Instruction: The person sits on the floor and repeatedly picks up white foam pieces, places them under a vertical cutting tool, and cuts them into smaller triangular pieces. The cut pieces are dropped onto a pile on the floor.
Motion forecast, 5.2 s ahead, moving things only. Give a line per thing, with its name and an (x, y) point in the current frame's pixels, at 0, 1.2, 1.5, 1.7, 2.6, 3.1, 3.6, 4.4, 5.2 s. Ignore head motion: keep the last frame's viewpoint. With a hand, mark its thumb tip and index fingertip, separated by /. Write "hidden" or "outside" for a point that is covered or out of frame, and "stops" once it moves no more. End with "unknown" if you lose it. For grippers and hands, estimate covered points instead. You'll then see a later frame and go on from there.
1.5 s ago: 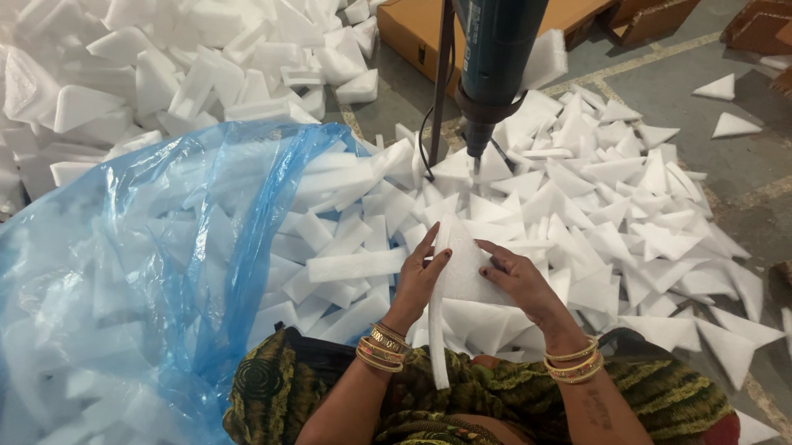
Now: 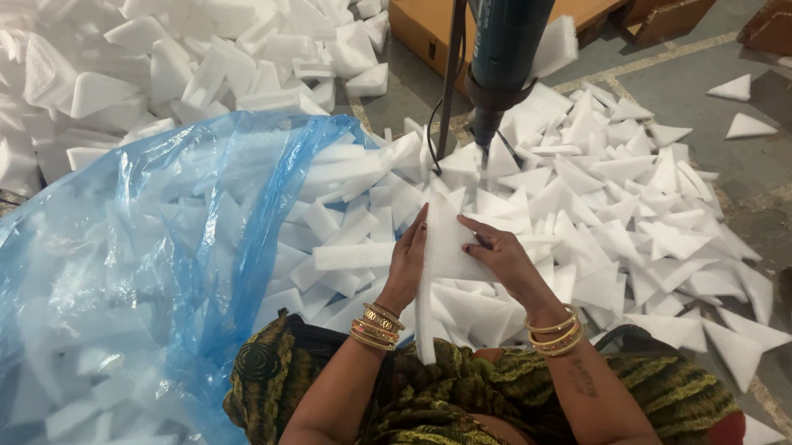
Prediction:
white foam strip: (424, 278) (397, 240) (420, 253) (422, 257) (430, 265) (443, 253) (468, 201) (443, 263) (438, 267)
white foam triangle: (450, 251) (421, 265) (441, 281) (446, 282) (448, 293) (464, 279) (490, 221) (464, 299) (462, 300)
white foam triangle: hidden (495, 237) (485, 219) (471, 221) (458, 244) (467, 229) (493, 174) (465, 245) (468, 251)
left hand: (425, 227)/(430, 207) (396, 231)/(392, 206) (421, 248)/(417, 214) (422, 250)/(415, 214) (429, 255)/(431, 217) (439, 238)/(443, 207) (459, 168)/(467, 151) (454, 261)/(439, 222) (440, 254)/(440, 225)
right hand: (464, 249)/(458, 218) (509, 233)/(516, 230) (518, 217)/(525, 205) (495, 230)/(513, 209) (474, 245)/(470, 216) (487, 231)/(478, 203) (514, 169)/(500, 147) (473, 241)/(468, 209) (499, 217)/(499, 194)

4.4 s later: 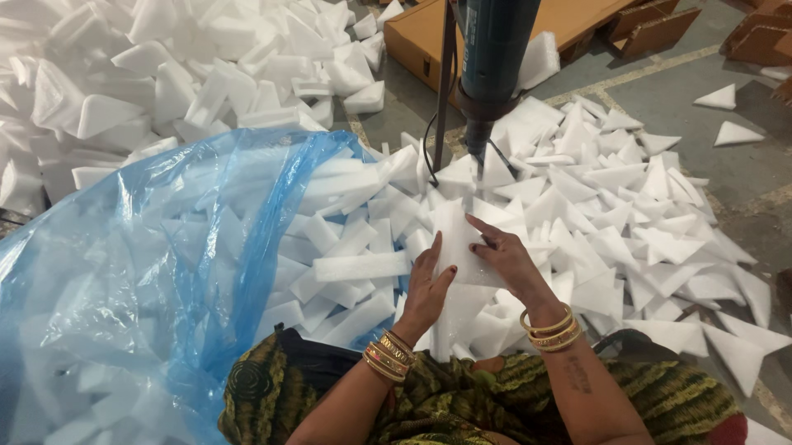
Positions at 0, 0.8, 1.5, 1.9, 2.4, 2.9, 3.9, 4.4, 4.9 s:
white foam strip: (443, 272) (438, 276) (476, 235) (460, 257) (464, 278) (463, 238) (441, 276) (448, 305) (440, 268)
white foam triangle: (464, 307) (462, 308) (452, 271) (453, 284) hidden hidden hidden hidden hidden
white foam triangle: (464, 253) (467, 259) (476, 223) (473, 239) hidden hidden hidden hidden hidden
left hand: (454, 270)/(438, 232) (440, 262)/(440, 235) (410, 256)/(420, 251) (444, 270)/(429, 232) (454, 279)/(445, 239) (454, 233)/(452, 198) (436, 267)/(433, 229) (452, 299)/(457, 254) (433, 257)/(434, 216)
right hand: (472, 250)/(466, 219) (497, 226)/(496, 204) (516, 221)/(524, 204) (491, 227)/(483, 212) (474, 241)/(462, 233) (483, 202)/(470, 192) (458, 237)/(445, 221) (473, 246)/(456, 226) (492, 235)/(461, 225)

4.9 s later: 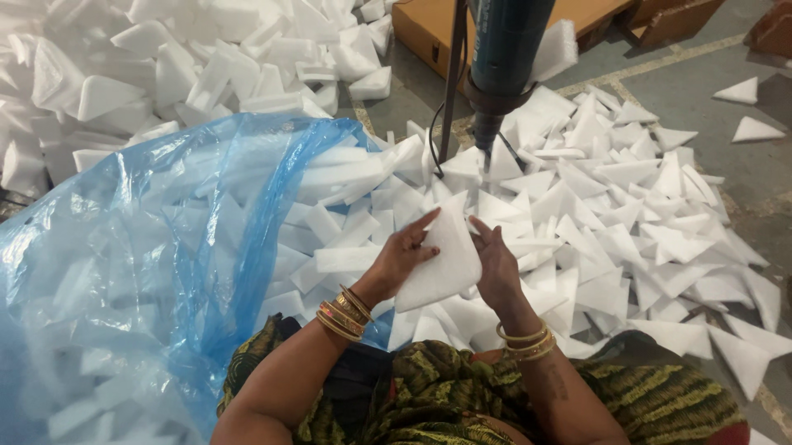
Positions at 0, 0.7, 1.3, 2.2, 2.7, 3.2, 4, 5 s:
white foam strip: (445, 260) (432, 251) (455, 262) (458, 269) (463, 170) (453, 240) (443, 277) (449, 273)
left hand: (439, 249)/(441, 206) (417, 228)/(410, 196) (448, 264)/(446, 215) (451, 278)/(446, 228) (457, 171)/(455, 128) (448, 246)/(446, 201) (452, 289)/(438, 227) (451, 261)/(448, 216)
right hand: (499, 227)/(467, 216) (445, 290)/(462, 226) (483, 238)/(472, 217) (480, 239)/(468, 221) (488, 139)/(479, 130) (474, 216)/(465, 192) (479, 251)/(455, 223) (490, 233)/(470, 210)

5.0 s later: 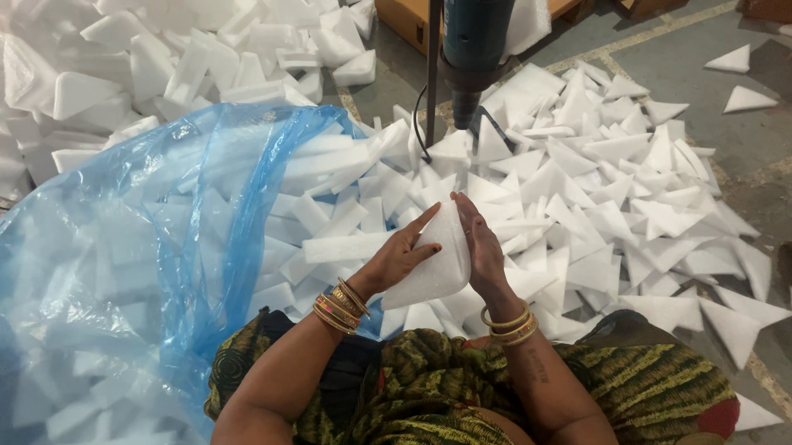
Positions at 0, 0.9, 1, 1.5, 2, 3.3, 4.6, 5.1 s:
white foam strip: (439, 260) (433, 252) (431, 240) (454, 176) (441, 244) (437, 258) stops
left hand: (440, 246)/(437, 203) (430, 240)/(416, 192) (426, 226)/(408, 184) (444, 172)/(414, 134) (437, 246)/(412, 197) (432, 256)/(407, 207) (418, 233)/(405, 205) (423, 236)/(418, 211)
right hand: (478, 218)/(459, 196) (479, 222)/(451, 205) (489, 217)/(462, 200) (504, 208)/(499, 191) (452, 246)/(455, 209) (459, 241)/(448, 220) (498, 222)/(455, 205) (474, 219)/(443, 211)

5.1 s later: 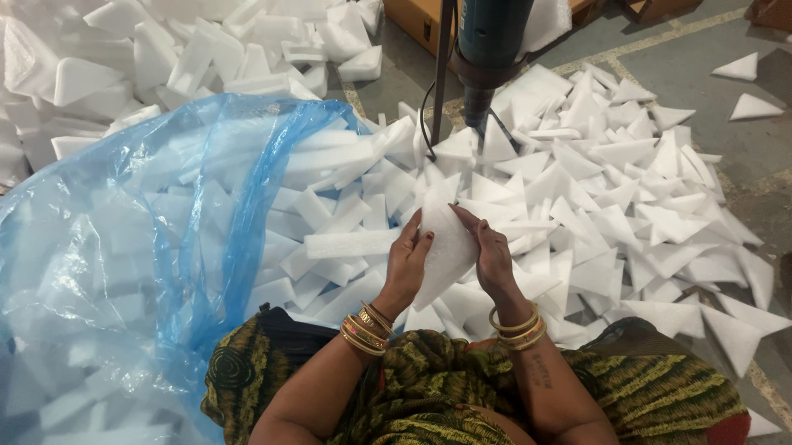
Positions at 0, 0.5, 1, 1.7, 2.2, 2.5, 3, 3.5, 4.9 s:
white foam strip: (445, 250) (449, 235) (395, 301) hidden hidden hidden hidden hidden hidden
long white foam strip: hidden hidden hidden hidden (353, 290) (338, 298) (386, 235) (442, 284) (430, 269)
white foam triangle: hidden hidden hidden hidden (496, 279) (496, 279) (506, 282) (470, 249) (453, 248)
left hand: (431, 234)/(425, 209) (444, 246)/(444, 219) (404, 293)/(411, 279) (372, 188)/(354, 166) (391, 286)/(379, 270) (375, 287)/(372, 275) (393, 239)/(384, 225) (436, 233)/(430, 219) (424, 225)/(427, 207)
right hand: (483, 218)/(452, 209) (475, 224)/(461, 208) (487, 220)/(478, 213) (477, 247)/(482, 239) (474, 289)/(489, 265) (488, 300)/(500, 272) (508, 274)/(512, 275) (463, 224)/(472, 208) (463, 244)/(460, 225)

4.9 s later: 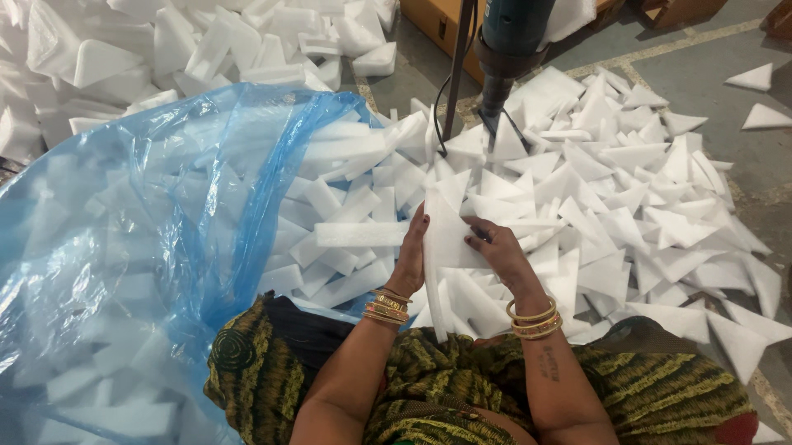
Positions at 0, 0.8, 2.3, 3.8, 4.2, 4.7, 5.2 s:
long white foam strip: (432, 262) (425, 264) (467, 191) (425, 262) (404, 225) (388, 211) (390, 215)
white foam triangle: (455, 241) (459, 241) (491, 171) (444, 243) (418, 247) (415, 237) (418, 237)
white foam triangle: hidden hidden hidden hidden hidden (461, 288) (482, 258)
left hand: (426, 218)/(430, 200) (424, 217)/(424, 201) (459, 135)/(482, 137) (416, 206)/(421, 183) (400, 202)/(414, 194) (388, 195)/(385, 180) (390, 196)/(382, 186)
right hand: (465, 238)/(463, 219) (472, 241)/(473, 233) (498, 164)/(488, 138) (455, 239)/(449, 210) (443, 257)/(435, 255) (462, 298)/(469, 270) (482, 251)/(485, 239)

